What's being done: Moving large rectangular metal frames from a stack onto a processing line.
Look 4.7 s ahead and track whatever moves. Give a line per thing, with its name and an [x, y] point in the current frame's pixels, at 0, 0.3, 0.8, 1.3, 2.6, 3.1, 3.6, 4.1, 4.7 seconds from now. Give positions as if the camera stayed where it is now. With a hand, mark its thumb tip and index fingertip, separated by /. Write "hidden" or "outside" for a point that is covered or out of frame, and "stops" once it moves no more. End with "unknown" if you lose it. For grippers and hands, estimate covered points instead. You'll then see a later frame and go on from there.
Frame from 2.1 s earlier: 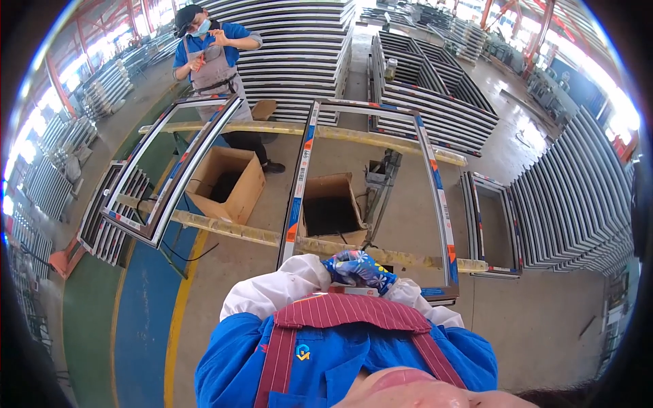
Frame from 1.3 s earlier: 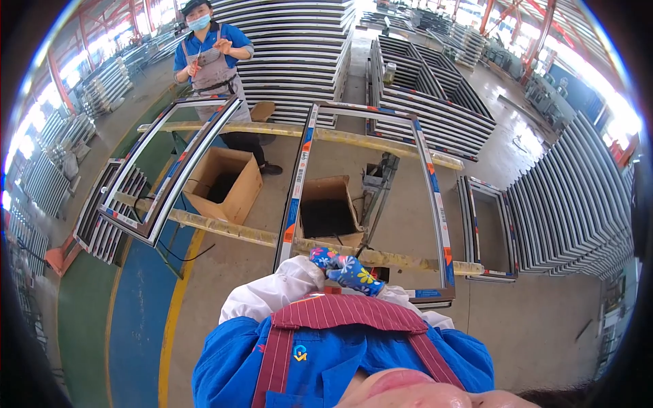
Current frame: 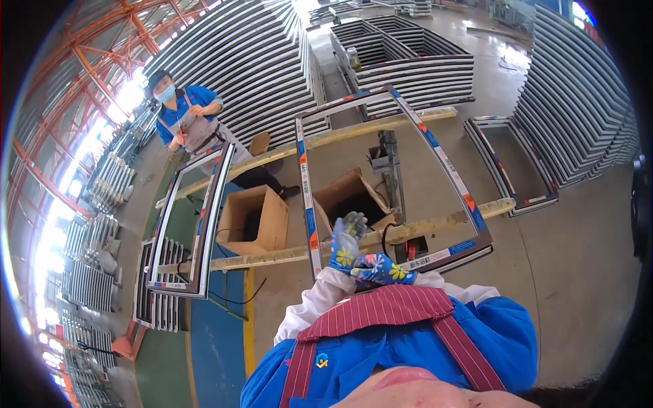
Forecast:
left hand: [342, 219]/[357, 214] [338, 221]/[353, 210] [349, 237]/[345, 224] [330, 258]/[307, 243] [320, 248]/[300, 235] [310, 262]/[291, 246] [311, 270]/[293, 258] [312, 267]/[294, 254] [313, 264]/[294, 254]
right hand: [357, 276]/[351, 269] [363, 280]/[360, 270] [380, 290]/[375, 284] [473, 226]/[486, 223] [463, 218]/[474, 219] [458, 235]/[470, 236] [464, 245]/[472, 242] [465, 251]/[474, 243] [468, 234]/[476, 235]

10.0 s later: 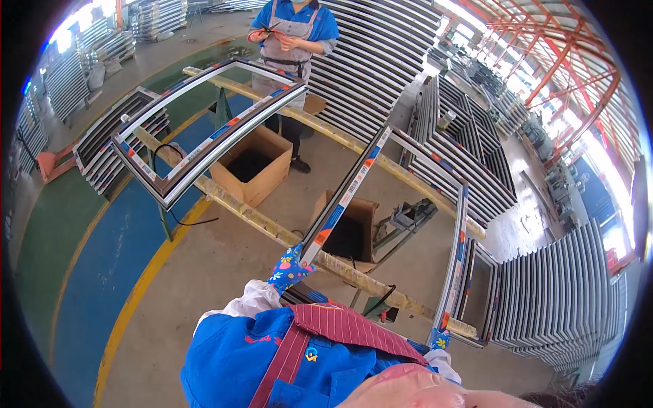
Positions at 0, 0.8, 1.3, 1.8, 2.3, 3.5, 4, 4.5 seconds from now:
large rectangular metal frame with blue, orange and white tape: [398, 226] [398, 222] [403, 226] [405, 229] [405, 229] [401, 229] [405, 230] [409, 234]
left hand: [312, 267]/[301, 243] [318, 253]/[322, 229] [316, 247]/[322, 226] [321, 249]/[330, 228] [321, 250]/[327, 227] [318, 250]/[323, 225] [318, 251]/[323, 227] [312, 247]/[313, 222]

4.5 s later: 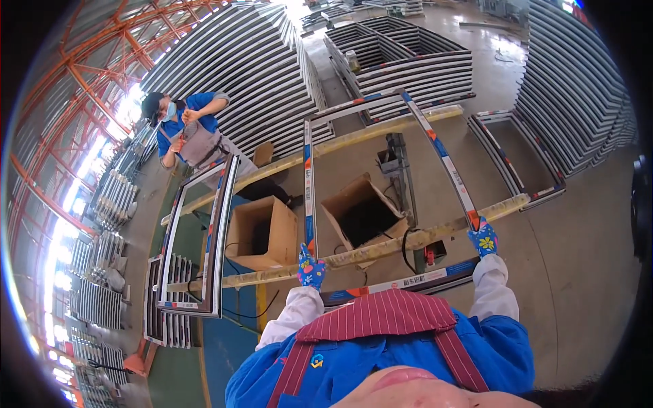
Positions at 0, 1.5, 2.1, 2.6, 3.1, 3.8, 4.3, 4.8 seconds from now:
right hand: [471, 231]/[480, 218] [465, 216]/[473, 207] stops

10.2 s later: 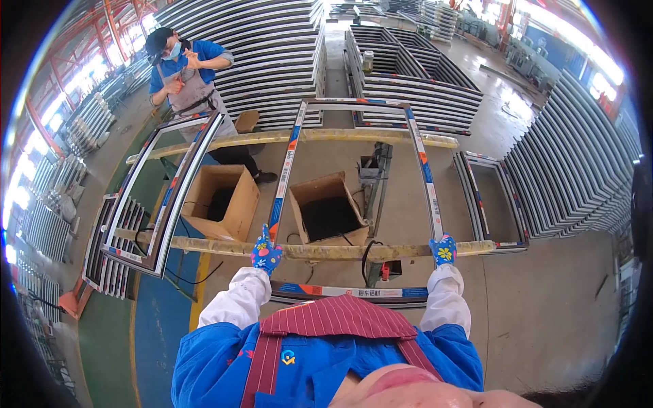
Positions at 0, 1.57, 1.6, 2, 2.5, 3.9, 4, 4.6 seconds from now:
right hand: [434, 241]/[443, 239] [442, 256]/[449, 258] stops

